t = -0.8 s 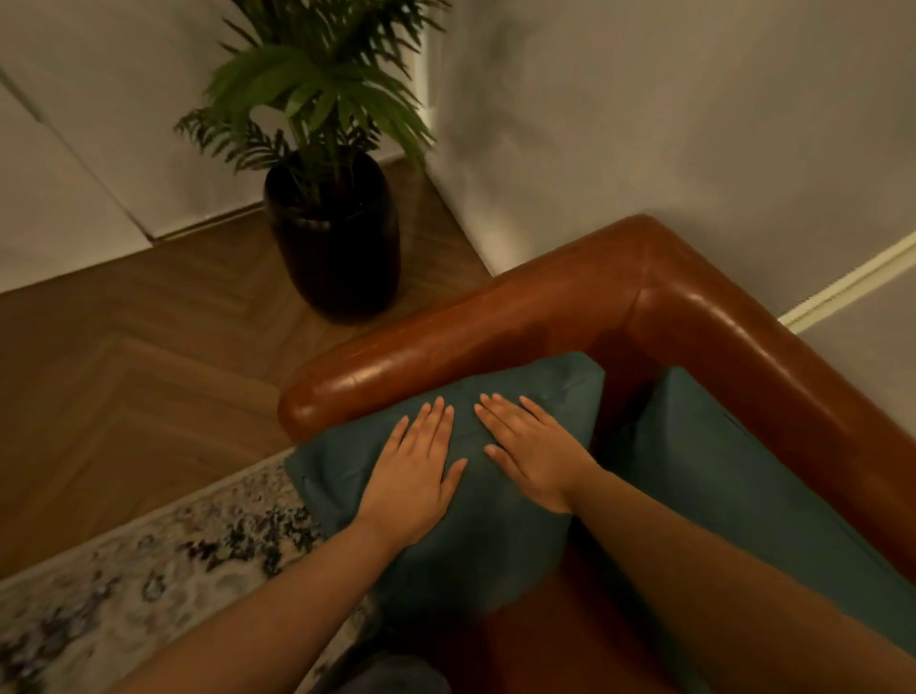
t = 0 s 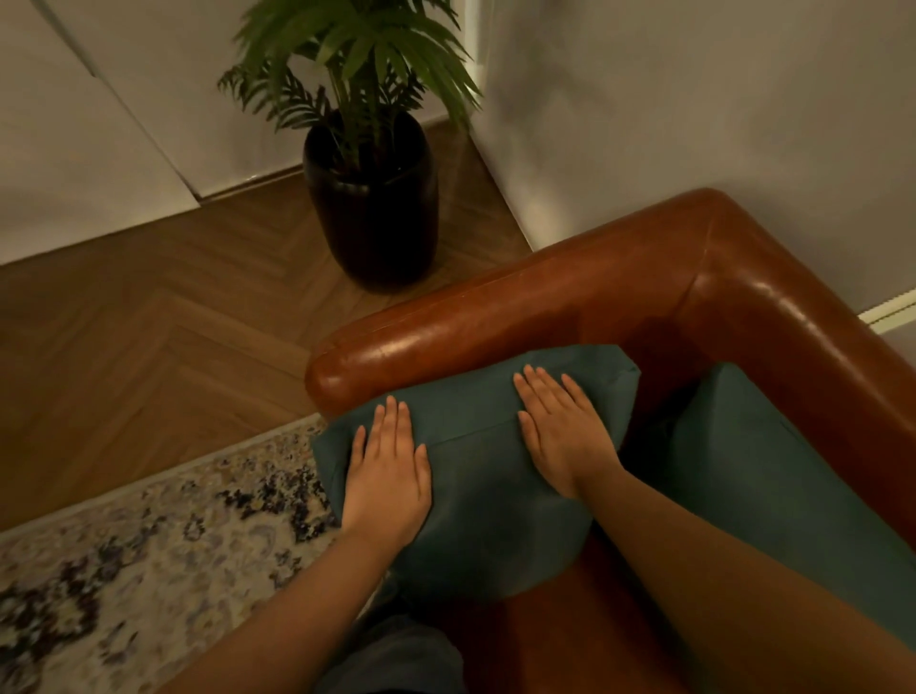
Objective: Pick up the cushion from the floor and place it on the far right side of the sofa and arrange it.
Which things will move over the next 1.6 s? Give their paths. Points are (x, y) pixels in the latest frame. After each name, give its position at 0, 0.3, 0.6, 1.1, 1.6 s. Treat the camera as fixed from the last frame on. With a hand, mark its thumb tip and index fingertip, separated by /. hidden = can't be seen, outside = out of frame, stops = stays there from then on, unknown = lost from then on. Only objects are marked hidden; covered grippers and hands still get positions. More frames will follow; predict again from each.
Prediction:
teal cushion: (479, 469) (477, 471) (477, 476) (481, 464) (476, 444)
left hand: (419, 446)/(397, 416) (399, 434)/(368, 396) (398, 444)/(368, 404) (442, 490)/(419, 449) (422, 457)/(408, 423)
right hand: (524, 415)/(528, 389) (537, 382)/(541, 352) (538, 391)/(540, 357) (537, 462)/(544, 419) (525, 427)/(531, 384)

